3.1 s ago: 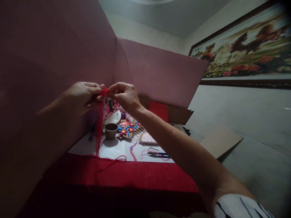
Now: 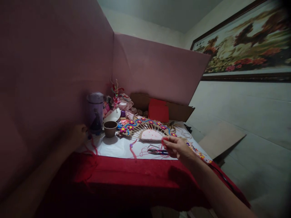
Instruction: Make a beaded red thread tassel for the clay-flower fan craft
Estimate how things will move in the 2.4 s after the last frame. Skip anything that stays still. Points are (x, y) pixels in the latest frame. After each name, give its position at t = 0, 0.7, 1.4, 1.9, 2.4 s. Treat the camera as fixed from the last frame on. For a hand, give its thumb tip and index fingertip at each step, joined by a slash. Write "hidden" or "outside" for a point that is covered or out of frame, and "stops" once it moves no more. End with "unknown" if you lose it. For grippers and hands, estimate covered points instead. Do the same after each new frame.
thin red thread strand: (164, 143) (163, 148) (161, 150) (153, 149) (159, 148)
left hand: (89, 130)/(88, 134) (122, 131)/(121, 125) (152, 152)/(147, 160) (136, 140)/(133, 146) (125, 134)/(122, 138)
right hand: (162, 140)/(164, 142) (163, 149)/(164, 148) (165, 146)/(166, 147) (171, 155)/(173, 158) (207, 165)/(208, 166)

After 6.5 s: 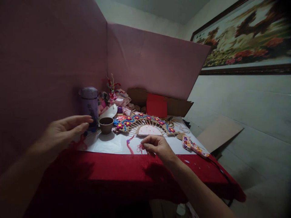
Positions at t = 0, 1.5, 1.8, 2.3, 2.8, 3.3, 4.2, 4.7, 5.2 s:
thin red thread strand: (141, 147) (144, 129) (141, 131) (142, 132) (142, 133) (143, 130) (141, 133) (142, 128) (142, 128)
left hand: (99, 126)/(99, 122) (142, 128)/(139, 130) (142, 130)/(138, 132) (142, 131)/(139, 133) (141, 133)/(139, 134) (140, 131)/(139, 133) (141, 132)/(139, 134) (140, 129)/(137, 131) (141, 129)/(139, 133)
right hand: (142, 145)/(142, 145) (148, 121)/(146, 127) (143, 125)/(144, 132) (143, 126)/(142, 131) (143, 128)/(144, 132) (147, 123)/(145, 128) (143, 130)/(144, 133) (146, 126)/(145, 125) (139, 131)/(139, 132)

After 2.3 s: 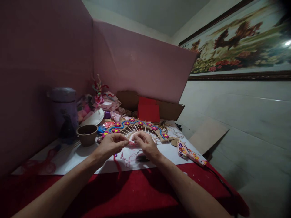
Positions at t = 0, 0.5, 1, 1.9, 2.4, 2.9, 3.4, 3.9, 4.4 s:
thin red thread strand: (131, 143) (132, 143) (133, 140) (131, 143) (132, 138) (132, 137) (129, 138) (130, 139) (132, 136)
left hand: (132, 141)/(129, 143) (131, 144)/(129, 144) (130, 142)/(129, 143) (131, 142)/(129, 145) (130, 138)/(125, 142) (131, 138)/(129, 143) (127, 139)/(124, 142) (131, 139)/(127, 144) (127, 138)/(121, 139)
right hand: (133, 135)/(133, 141) (133, 138)/(134, 141) (137, 131)/(136, 137) (133, 139)/(135, 143) (137, 134)/(135, 133) (129, 141)/(129, 142) (133, 137)/(136, 144) (132, 138)/(134, 142) (136, 136)/(138, 138)

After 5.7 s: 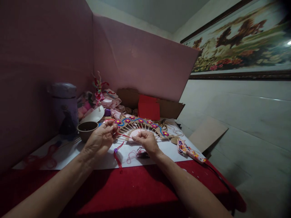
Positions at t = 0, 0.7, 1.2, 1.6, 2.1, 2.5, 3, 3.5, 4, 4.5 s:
thin red thread strand: (125, 136) (129, 131) (116, 129) (124, 125) (132, 137) (133, 138) (130, 130) (129, 140) (126, 142) (131, 136)
left hand: (115, 127)/(114, 121) (123, 132)/(124, 130) (107, 114)/(113, 128) (94, 113)/(99, 121) (133, 134)/(136, 135) (132, 139)/(127, 146) (123, 134)/(119, 135) (133, 135)/(130, 142) (135, 138)/(128, 142) (131, 133)/(129, 139)
right hand: (132, 137)/(137, 142) (137, 131)/(140, 137) (135, 134)/(137, 138) (155, 119)/(156, 125) (138, 133)/(139, 138) (143, 128)/(144, 135) (147, 123)/(148, 131) (134, 135)/(136, 142) (126, 145)/(127, 141) (135, 132)/(136, 137)

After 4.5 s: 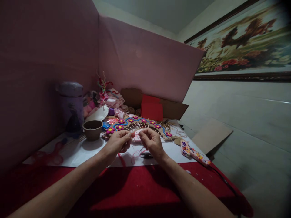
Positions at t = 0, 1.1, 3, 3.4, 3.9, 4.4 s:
left hand: (136, 133)/(134, 138) (139, 136)/(136, 139) (73, 122)/(78, 119) (88, 88)/(91, 82) (71, 53)/(75, 51) (51, 39)/(54, 36)
right hand: (139, 132)/(141, 137) (135, 138)/(136, 140) (138, 137)/(136, 138) (140, 135)/(142, 141) (126, 151)/(121, 152) (24, 179)/(18, 172)

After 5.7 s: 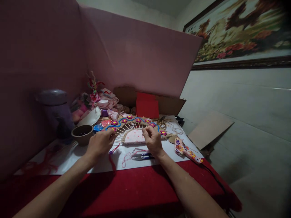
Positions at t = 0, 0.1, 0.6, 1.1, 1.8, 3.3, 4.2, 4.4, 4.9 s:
red tassel with purple bead: (111, 156) (111, 156) (111, 156) (111, 156) (112, 157) (116, 149) (112, 152) (114, 150) (110, 159)
red paper sheet: (147, 106) (147, 106) (147, 106) (147, 106) (147, 106) (147, 106) (147, 106) (147, 107) (161, 89)
left hand: (115, 135)/(114, 138) (116, 137)/(115, 139) (115, 138)/(115, 141) (114, 142)/(114, 144) (114, 153)/(110, 154) (123, 145)/(117, 145) (109, 141)/(113, 145) (110, 141)/(114, 144) (112, 138)/(112, 144)
right hand: (143, 129)/(144, 135) (142, 129)/(142, 134) (142, 129)/(142, 131) (142, 128)/(143, 131) (148, 126)/(147, 133) (137, 135)/(139, 142) (155, 110)/(156, 110) (155, 109)/(157, 108) (166, 96)/(169, 99)

